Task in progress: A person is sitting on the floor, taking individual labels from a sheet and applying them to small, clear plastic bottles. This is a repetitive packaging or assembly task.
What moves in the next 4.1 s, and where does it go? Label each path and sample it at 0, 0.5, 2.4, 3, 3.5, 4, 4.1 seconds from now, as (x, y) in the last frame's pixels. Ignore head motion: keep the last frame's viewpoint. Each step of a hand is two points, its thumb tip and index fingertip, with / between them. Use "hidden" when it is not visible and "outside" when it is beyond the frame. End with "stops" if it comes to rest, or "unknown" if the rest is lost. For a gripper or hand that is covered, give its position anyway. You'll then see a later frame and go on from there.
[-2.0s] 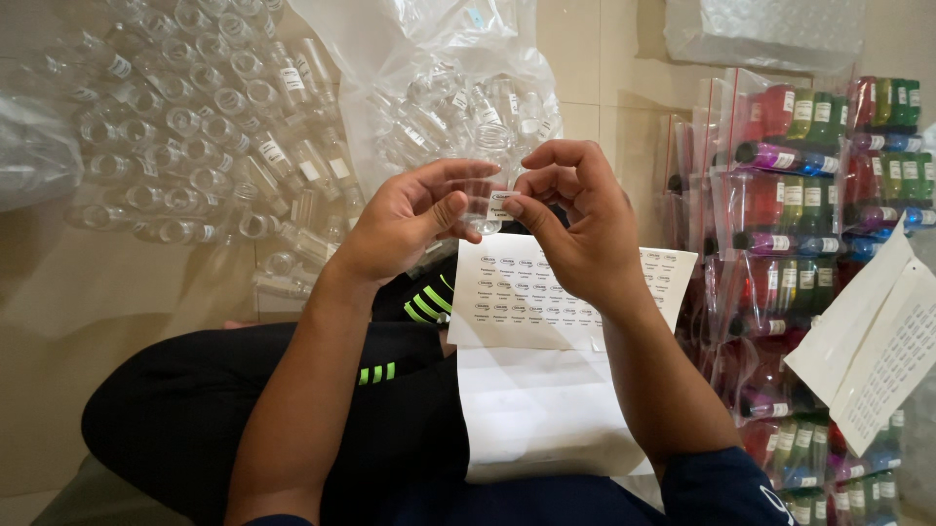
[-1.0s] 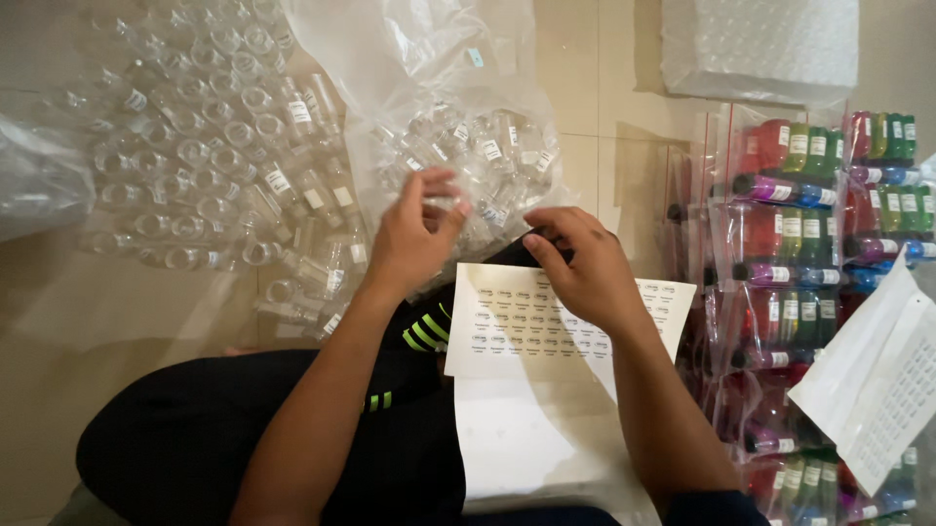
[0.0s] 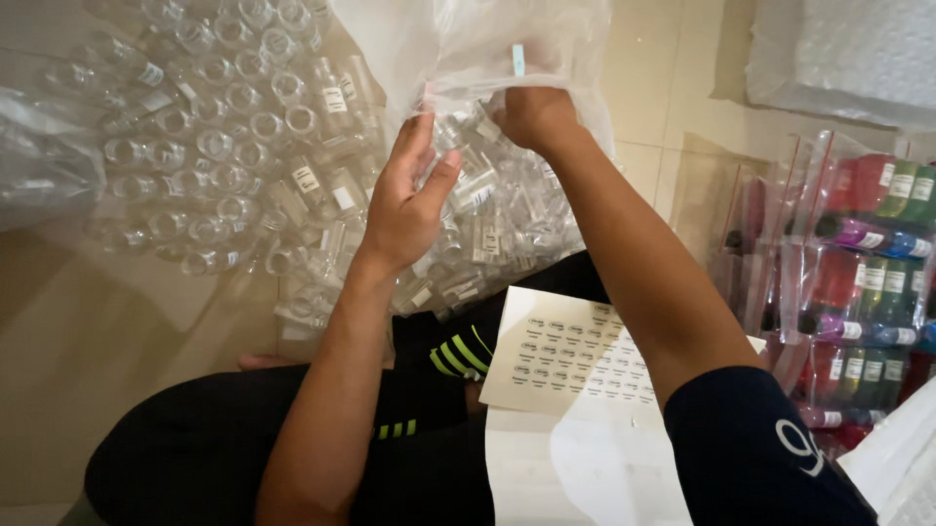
large translucent plastic bag of bottles: (490, 114) (491, 119) (463, 101) (478, 109) (482, 108) (498, 104) (495, 107)
left hand: (453, 163)/(432, 113) (457, 158)/(431, 115) (394, 132)/(358, 70) (418, 142)/(390, 81) (461, 185)/(474, 151) (485, 88)/(468, 94) (497, 63)/(478, 70)
right hand: (490, 113)/(510, 120) (497, 132)/(516, 130) (444, 82)/(464, 50) (428, 77)/(444, 82) (518, 115)/(495, 105) (519, 40)/(505, 18) (523, 78)/(530, 78)

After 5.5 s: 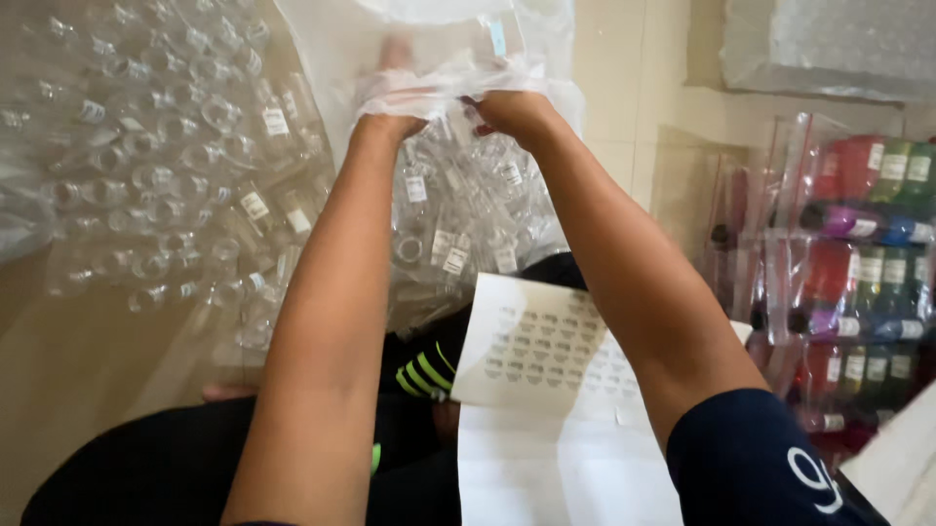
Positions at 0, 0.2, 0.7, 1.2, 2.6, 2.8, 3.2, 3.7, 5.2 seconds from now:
large translucent plastic bag of bottles: (450, 110) (444, 112) (434, 98) (434, 99) (434, 160) stops
small clear plastic bottle: hidden hidden hidden hidden (383, 460) (399, 505) outside (277, 518) (408, 256)
small clear plastic bottle: hidden hidden hidden hidden (550, 373) (485, 482) outside outside outside
left hand: (399, 13)/(409, 42) (448, 103)/(447, 61) (407, 167)/(410, 130) (376, 205)/(395, 174) (387, 517)/(375, 467) outside/(378, 513) outside outside/(270, 481) (397, 234)/(425, 230)
right hand: (480, 147)/(442, 102) (454, 124)/(473, 129) (511, 177)/(494, 101) (517, 136)/(516, 59) (532, 452)/(516, 380) outside/(461, 502) outside outside (595, 310)/(599, 307)

